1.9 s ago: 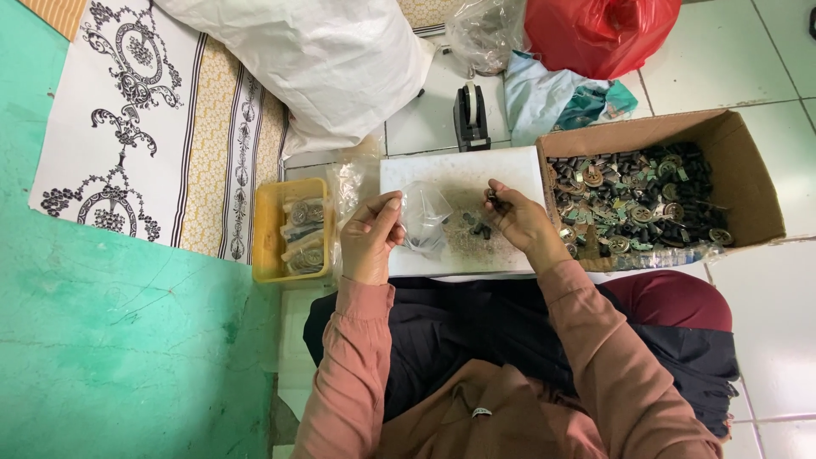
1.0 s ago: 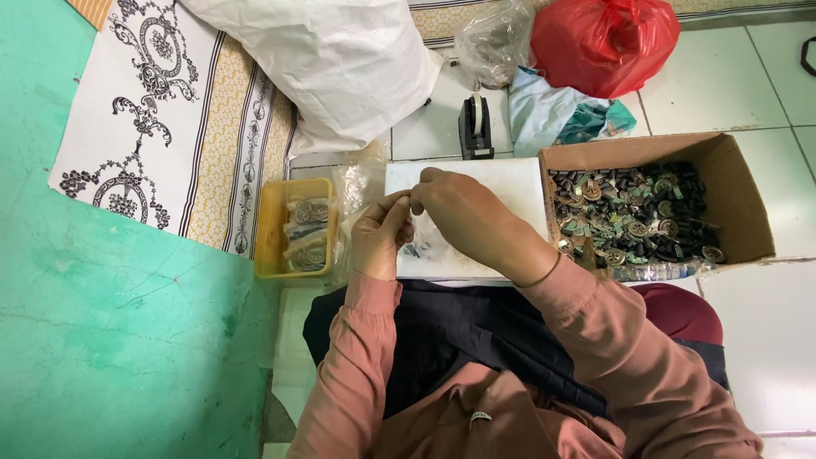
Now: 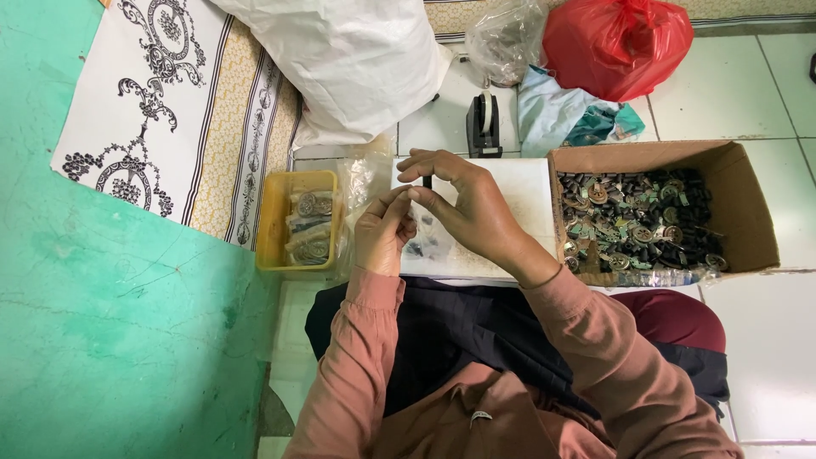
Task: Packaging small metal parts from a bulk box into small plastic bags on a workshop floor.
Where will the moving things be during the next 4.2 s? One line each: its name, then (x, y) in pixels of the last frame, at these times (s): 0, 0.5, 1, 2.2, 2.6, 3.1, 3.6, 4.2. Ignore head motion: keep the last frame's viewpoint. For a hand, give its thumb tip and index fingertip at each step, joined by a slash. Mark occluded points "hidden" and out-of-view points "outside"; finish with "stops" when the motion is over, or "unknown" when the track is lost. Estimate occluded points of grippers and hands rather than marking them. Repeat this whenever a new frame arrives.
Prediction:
small clear plastic bag: (431, 235) (424, 219) (428, 217) (458, 226) stops
handful of small dark metal parts: (481, 230) (481, 230) hidden (482, 239) (484, 241) (495, 239) (503, 234) (518, 226)
left hand: (407, 192)/(409, 189) (398, 195)/(399, 191) (402, 197)/(403, 192) (434, 200)/(435, 195) (434, 202)/(434, 196) (436, 202)/(435, 195) stops
right hand: (409, 189)/(404, 179) (462, 243)/(486, 204) (454, 241)/(444, 232) (491, 240)/(480, 229) (490, 243)/(484, 239) (490, 240)/(493, 234) (495, 232)/(497, 229) (525, 217)/(523, 215)

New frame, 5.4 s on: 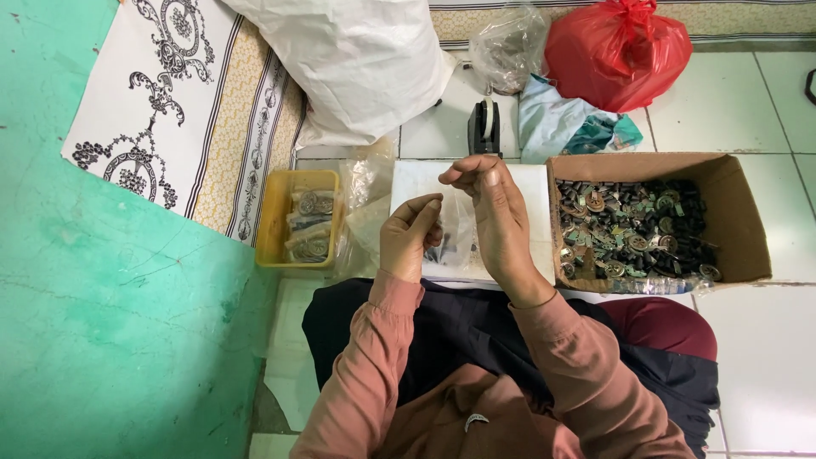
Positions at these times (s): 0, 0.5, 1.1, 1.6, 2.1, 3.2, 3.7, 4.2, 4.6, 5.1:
small clear plastic bag: (451, 232) (452, 231) (451, 230) (457, 229) (457, 230) (443, 236) (488, 225) (479, 223) (492, 221) (488, 227)
handful of small dark metal parts: hidden (442, 254) (445, 252) (448, 251) (449, 251) (438, 256) (464, 260) (440, 243) (456, 245) (456, 249)
left hand: (437, 204)/(439, 199) (432, 204)/(433, 198) (427, 205)/(427, 200) (436, 204)/(435, 200) (437, 206)/(437, 201) (422, 208)/(428, 203) (443, 243)/(451, 230) (434, 245)/(419, 219) (452, 244)/(439, 235) (442, 253)/(437, 229)
right hand: (496, 171)/(460, 164) (473, 236)/(481, 214) (505, 261)/(494, 255) (500, 261)/(500, 256) (503, 260)/(499, 258) (450, 238)/(453, 232) (497, 180)/(503, 175) (539, 201)/(540, 195) (530, 188)/(536, 181) (540, 192)/(542, 185)

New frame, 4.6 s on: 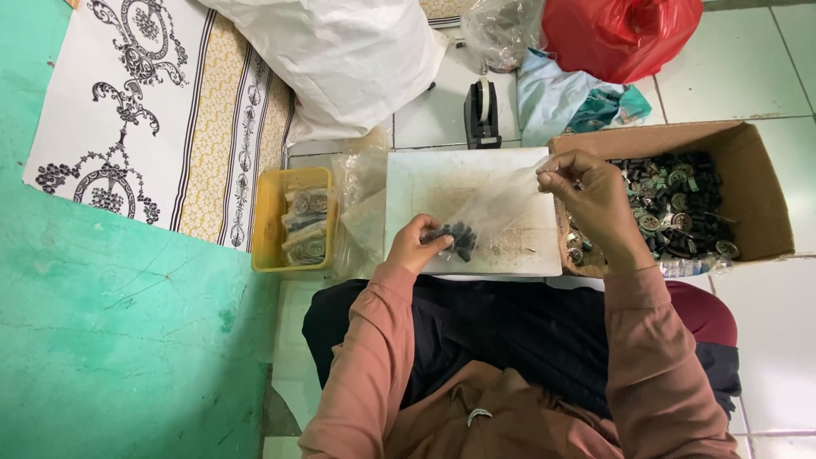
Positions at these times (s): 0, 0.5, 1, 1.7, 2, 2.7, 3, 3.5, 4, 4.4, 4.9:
small clear plastic bag: (492, 213) (488, 218) (486, 250) (455, 211) (456, 212) (479, 208) (482, 205) (479, 201) (482, 210) stops
handful of small dark metal parts: (455, 240) (456, 244) (491, 271) (451, 258) (461, 262) (493, 245) (491, 248) (494, 252) (484, 248) stops
left hand: (452, 238)/(438, 229) (443, 247)/(436, 221) (481, 283)/(472, 219) (453, 224)/(447, 221) (436, 202)/(436, 199) (490, 248)/(491, 231) (491, 247)/(493, 227) (496, 248)/(500, 225) (472, 224)/(473, 202) (452, 228)/(453, 205) (466, 229)/(467, 207)
right hand: (530, 177)/(536, 169) (541, 180)/(543, 173) (472, 237)/(474, 239) (459, 245)/(467, 238) (470, 235)/(473, 241) (493, 202)/(494, 185) (491, 145)/(498, 124) (457, 138)/(468, 148) (489, 151)/(478, 140) (506, 202)/(496, 192) (492, 257)/(492, 251)

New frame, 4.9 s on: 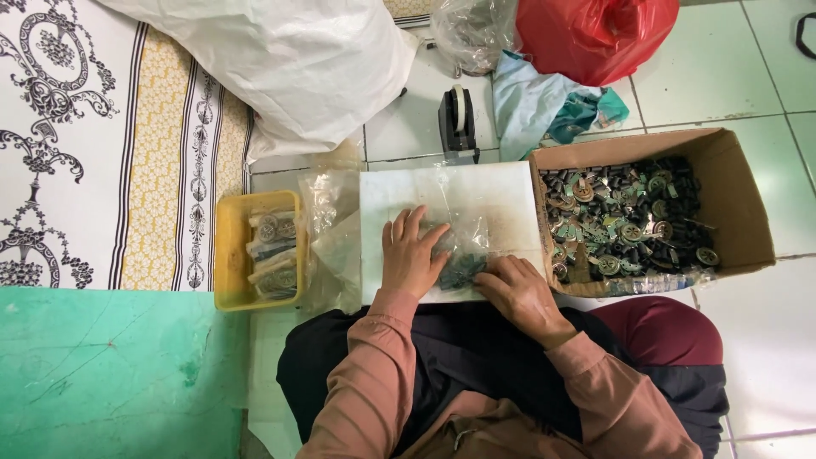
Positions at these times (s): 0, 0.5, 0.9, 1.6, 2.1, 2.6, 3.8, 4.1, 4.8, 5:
handful of small dark metal parts: (462, 270) (464, 271) (460, 269) (463, 265) (463, 258) (462, 257) (461, 257) (461, 258) (464, 250) (461, 250)
left hand: (447, 252)/(447, 228) (455, 257)/(451, 226) (450, 250)/(448, 228) (448, 232)/(450, 210) (437, 213)/(437, 199) (441, 212)/(431, 190) (428, 217)/(435, 219) (442, 226)/(436, 213) (444, 221)/(438, 222) (447, 228)/(440, 218)
right hand: (475, 285)/(476, 278) (475, 284)/(477, 269) (470, 286)/(469, 264) (452, 190)/(457, 165) (474, 193)/(470, 186) (480, 206)/(471, 208) (483, 218)/(470, 216) (472, 221)/(472, 210) (482, 224)/(477, 222) (476, 223)/(477, 217)

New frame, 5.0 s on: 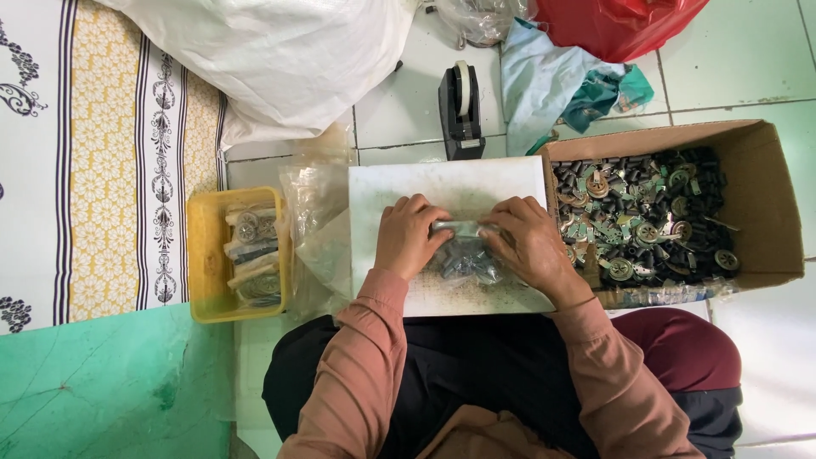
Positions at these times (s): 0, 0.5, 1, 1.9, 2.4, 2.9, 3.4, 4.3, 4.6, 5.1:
small clear plastic bag: (465, 252) (471, 253) (474, 255) (480, 259) (483, 259) (482, 259) (481, 258) (475, 257) stops
handful of small dark metal parts: (465, 260) (471, 261) (472, 258) (481, 260) (483, 259) (482, 259) (481, 258) (474, 260) stops
strip of clear tape: hidden hidden hidden hidden (470, 128) (472, 142) (471, 142) (477, 236) stops
left hand: (449, 233)/(442, 221) (451, 229)/(451, 222) (464, 245)/(465, 233) (470, 255)/(468, 242) (469, 256)/(469, 244) (473, 254)/(468, 243) (470, 252)/(467, 241) (464, 249)/(463, 242) stops
right hand: (483, 232)/(484, 224) (485, 234)/(491, 225) (502, 229)/(494, 234) (506, 166)/(507, 156) (467, 129)/(471, 132) (469, 154)/(494, 128) (483, 141)/(487, 125) (482, 243)/(485, 239) (483, 241)/(487, 237) (472, 238)/(483, 229)

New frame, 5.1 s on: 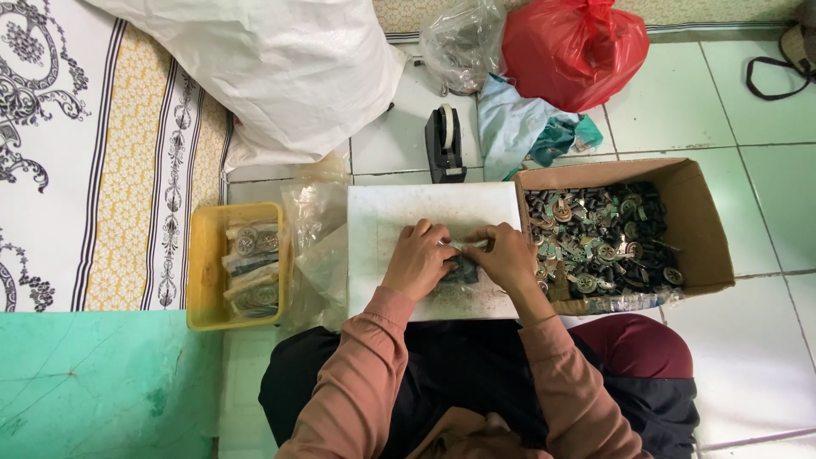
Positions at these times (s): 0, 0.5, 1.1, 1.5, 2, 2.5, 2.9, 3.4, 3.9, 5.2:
small clear plastic bag: (460, 266) (464, 267) (429, 280) (431, 273) (440, 284) (421, 284) (257, 288) (263, 287) (260, 289) (298, 290)
handful of small dark metal parts: (460, 270) (464, 270) (427, 288) (435, 281) (442, 292) (421, 293) (260, 295) (266, 293) (260, 295) (300, 292)
left hand: (451, 264)/(448, 256) (447, 274)/(450, 257) (449, 274)/(434, 249) (431, 269)/(428, 257) (446, 271)/(438, 264) (425, 285)/(403, 259) (254, 282)/(228, 269) (255, 285)/(223, 260) (253, 289)/(251, 277) (560, 279)/(560, 263)
right hand: (459, 252)/(468, 244) (479, 236)/(479, 250) (437, 280)/(433, 274) (454, 268)/(459, 247) (456, 278)/(463, 269) (441, 281)/(443, 258) (273, 309)/(273, 262) (277, 288)/(269, 253) (285, 304)/(269, 296) (632, 278)/(657, 238)

